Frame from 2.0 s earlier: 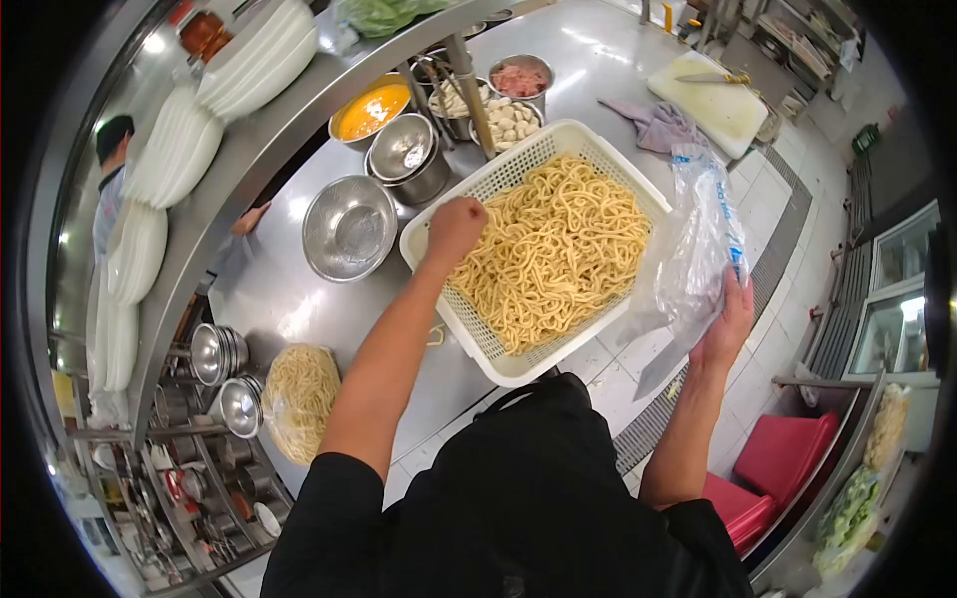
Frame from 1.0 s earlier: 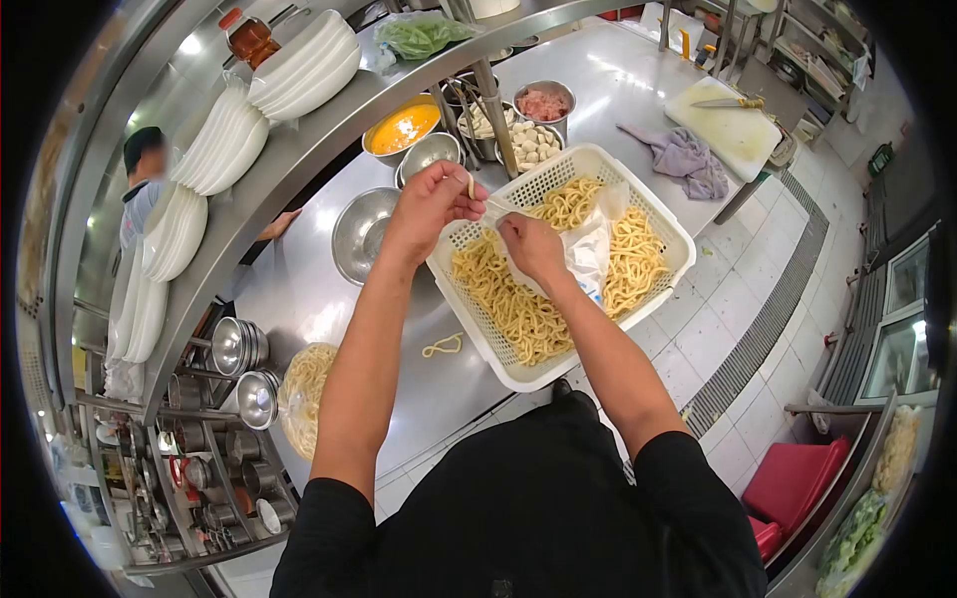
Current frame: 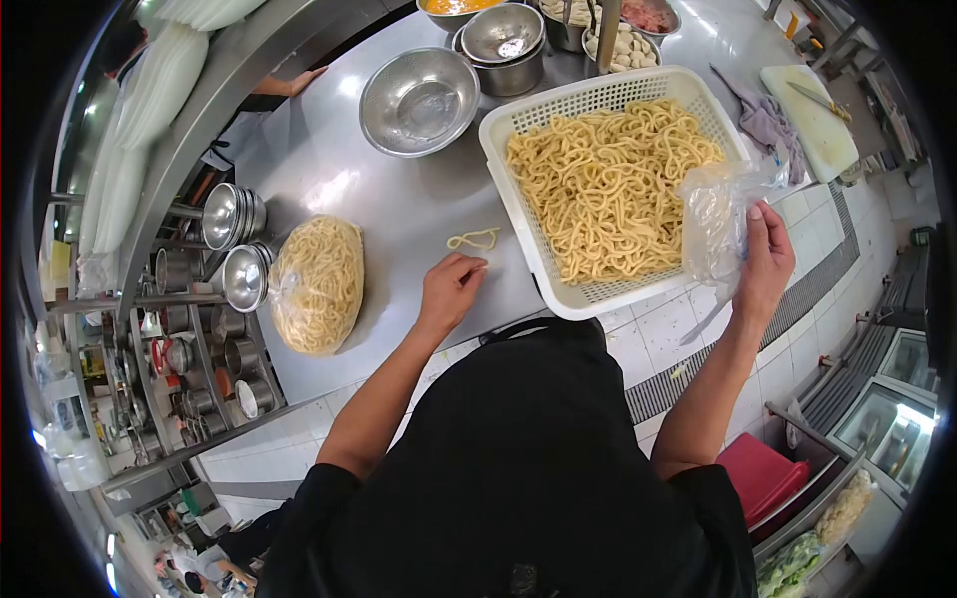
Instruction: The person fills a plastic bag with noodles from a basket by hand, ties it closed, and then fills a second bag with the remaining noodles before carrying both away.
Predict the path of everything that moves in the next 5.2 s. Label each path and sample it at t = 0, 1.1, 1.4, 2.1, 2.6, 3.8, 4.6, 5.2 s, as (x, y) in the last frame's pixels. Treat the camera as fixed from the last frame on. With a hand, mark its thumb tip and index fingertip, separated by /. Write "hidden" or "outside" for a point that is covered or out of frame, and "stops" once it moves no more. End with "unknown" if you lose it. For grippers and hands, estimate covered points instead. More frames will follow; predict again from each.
clear plastic bag with blue print: (718, 224) (717, 236) (728, 241) (777, 267) (771, 271) (758, 264) (747, 242) (773, 176)
left hand: (480, 269)/(483, 260) (497, 283)/(492, 273) (461, 296)/(454, 284) (412, 193)/(401, 182) (283, 175)/(266, 170) (315, 254)/(296, 228) (330, 257)/(319, 243) (479, 304)/(468, 273)
right hand: (755, 205)/(750, 198) (754, 203)/(750, 196) (773, 220)/(769, 211) (821, 245)/(816, 234) (812, 241)/(804, 233) (804, 218)/(793, 209) (804, 208)/(790, 196) (821, 135)/(812, 127)

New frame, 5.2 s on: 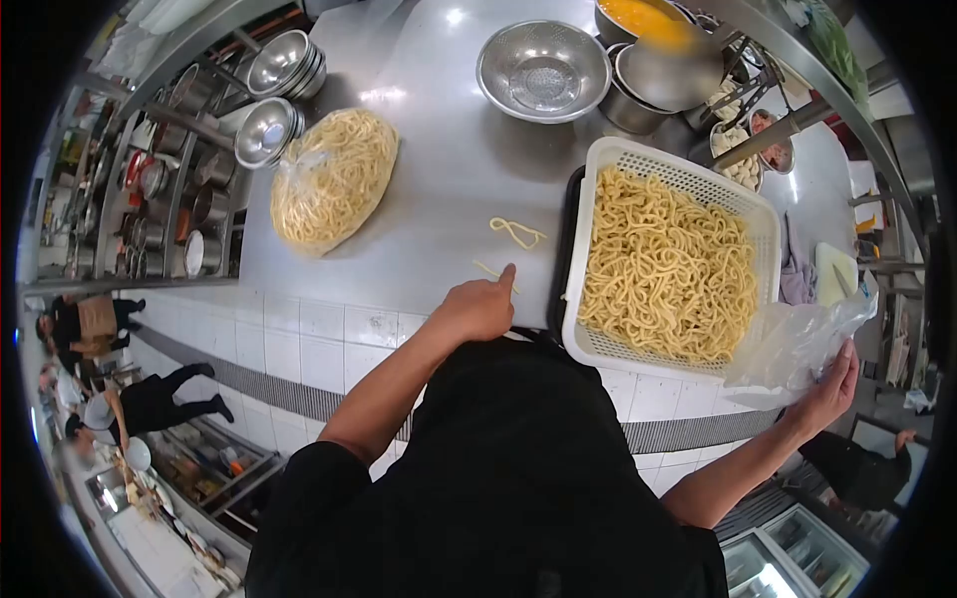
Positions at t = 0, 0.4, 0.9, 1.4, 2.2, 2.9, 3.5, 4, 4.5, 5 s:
clear plastic bag with blue print: (796, 347) (803, 331) (801, 362) (692, 411) (691, 467) (684, 430) (670, 445) (628, 318) (667, 302) (698, 315)
white plastic basket of noodles: (670, 262) (670, 262) (699, 273) (724, 270) stops
black tray: (565, 254) (565, 254) (593, 237) (632, 256) stops
left hand: (503, 300)/(504, 264) (509, 296)/(507, 272) (618, 310)/(609, 264) (687, 374)/(678, 363) (667, 437)/(641, 430) (648, 405)/(686, 333) (683, 405)/(688, 380) (601, 357)/(617, 321) (524, 309)/(498, 268) (625, 370)/(631, 290)
right hand: (849, 346)/(845, 333) (842, 318)/(836, 309) (832, 357)/(824, 347) (726, 392)/(734, 366) (749, 437)/(746, 428) (729, 415)/(726, 426) (725, 413)/(728, 397) (698, 301)/(687, 266) (716, 246)/(699, 219) (736, 302)/(726, 273)

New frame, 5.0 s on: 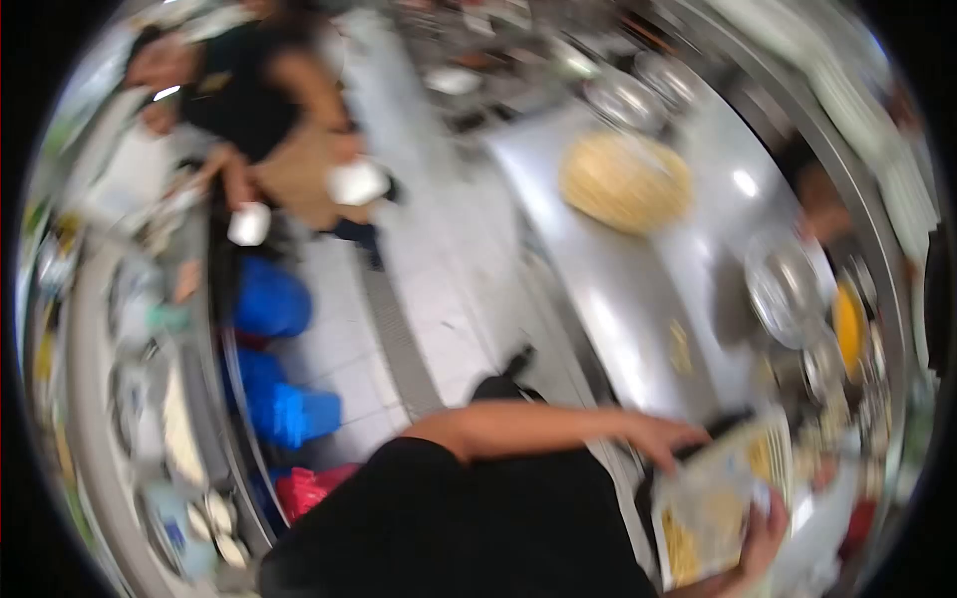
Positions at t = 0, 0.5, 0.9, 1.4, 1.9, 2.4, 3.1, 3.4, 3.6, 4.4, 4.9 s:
clear plastic bag with blue print: (725, 493) (707, 470) (731, 465) (718, 475) (719, 485) (704, 515) (698, 513) (693, 512) (700, 527) (692, 589) (738, 593)
left hand: (665, 478)/(710, 440) (686, 478)/(712, 445) (685, 467)/(698, 449) (703, 426)/(693, 440) (700, 443)/(688, 452) (651, 507)/(654, 506) (666, 394)/(663, 353) (668, 415)/(656, 415) (698, 418)/(694, 413) (764, 375)/(766, 373) (735, 568)/(749, 561)
right hand: (751, 505)/(762, 484) (745, 469)/(749, 448) (750, 452)/(752, 433) (752, 477)/(754, 460) (751, 483)/(756, 464) (733, 529)/(741, 513) (717, 534)/(724, 522) (717, 533)/(726, 529) (716, 553)/(722, 539) outside outside/(742, 597)

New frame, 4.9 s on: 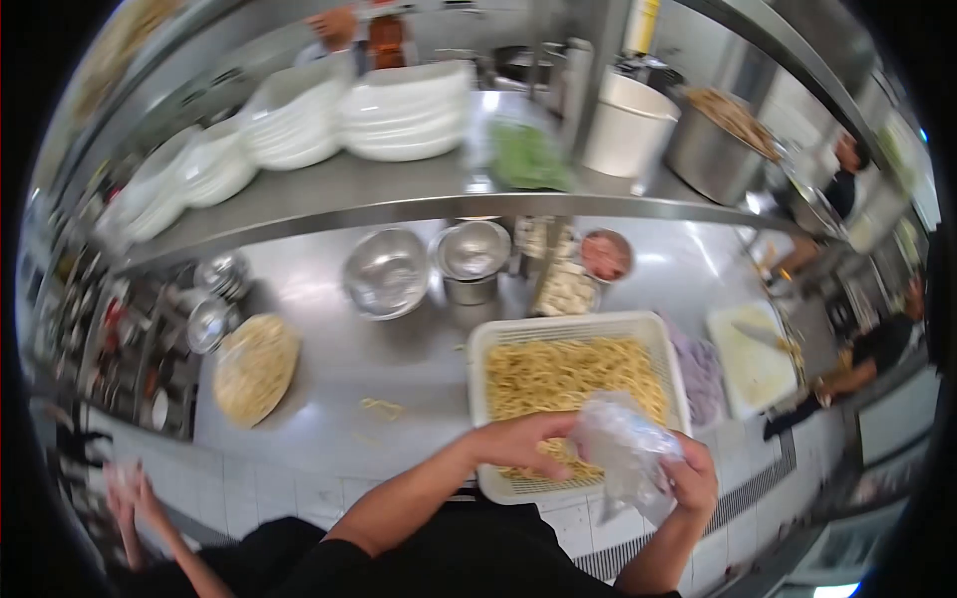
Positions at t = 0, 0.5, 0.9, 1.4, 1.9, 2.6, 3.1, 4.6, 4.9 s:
clear plastic bag with blue print: (628, 453) (601, 488) (535, 457) (464, 444) (794, 456) (741, 406) (744, 387) (588, 391) (541, 436)
white plastic basket of noodles: (576, 396) (576, 396) (576, 396) (576, 396) (576, 411) (646, 390) stops
left hand: (573, 465)/(593, 432) (532, 482)/(507, 495) (495, 449)/(487, 453) (402, 351)/(411, 361) (495, 414)/(494, 394) (466, 358)/(469, 344) (615, 445)/(606, 419) (586, 419)/(572, 433) (474, 428)/(474, 438)
right hand: (660, 459)/(646, 441) (663, 468)/(664, 456) (634, 458)/(670, 424) (533, 424)/(539, 418) (822, 478)/(826, 458) (789, 417)/(781, 404) (789, 409)/(785, 396) (625, 414)/(621, 415) (603, 415)/(607, 425)

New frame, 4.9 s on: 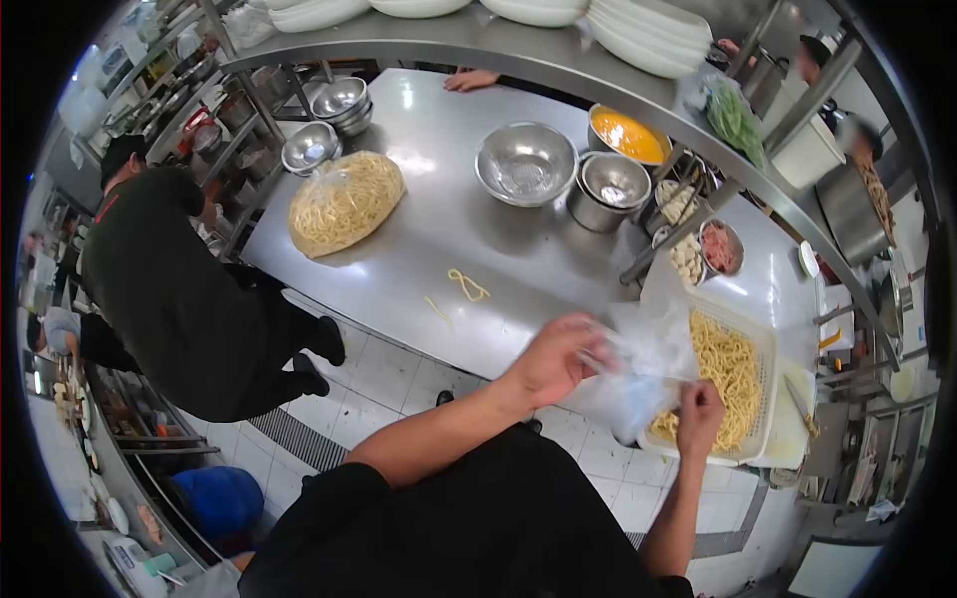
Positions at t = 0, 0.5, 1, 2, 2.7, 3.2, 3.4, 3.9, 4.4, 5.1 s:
clear plastic bag with blue print: (640, 371) (641, 380) (618, 373) (579, 373) (580, 420) (592, 477) (589, 467) (595, 466) (568, 420) (589, 325)
left hand: (603, 331)/(598, 341) (608, 304)/(636, 297) (596, 368)/(604, 353) (507, 316)/(534, 310) (542, 403)/(551, 396) (550, 443)/(557, 438) (544, 439)/(551, 435) (543, 436)/(551, 433) (551, 354)/(552, 354) (544, 309)/(542, 287)
right hand: (685, 382)/(684, 392) (591, 358)/(605, 337) (632, 396)/(639, 366) (624, 374)/(623, 369) (551, 391)/(550, 373) (485, 360)/(483, 316) (483, 360)/(481, 317) (493, 354)/(490, 343) (574, 435)/(599, 409) (586, 371)/(585, 363)

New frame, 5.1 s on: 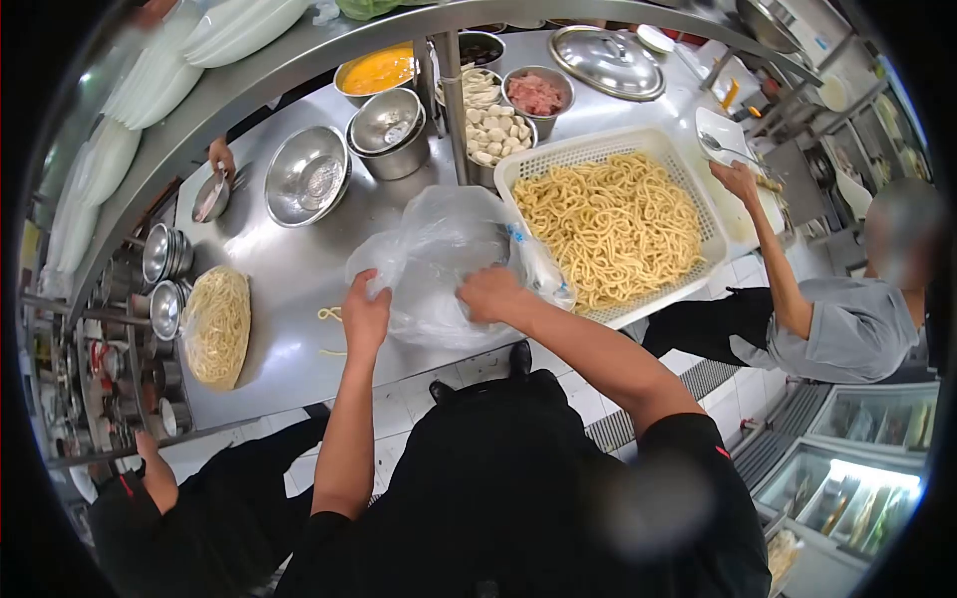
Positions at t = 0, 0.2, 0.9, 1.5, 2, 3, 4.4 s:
clear plastic bag with blue print: (446, 269) (443, 256) (473, 259) (474, 272) (476, 267) stops
handful of yellow noodles: hidden hidden (598, 222) (690, 123) (789, 16) (465, 263) (465, 263)
left hand: (392, 291)/(378, 273) (386, 268)/(373, 252) (397, 291)/(392, 255) (390, 281)/(388, 241) (398, 276)/(392, 222) (385, 287)/(367, 240) (397, 278)/(377, 223)
right hand: (479, 309)/(474, 301) (482, 302)/(479, 301) (577, 216)/(579, 183) (695, 95)/(693, 92) unknown

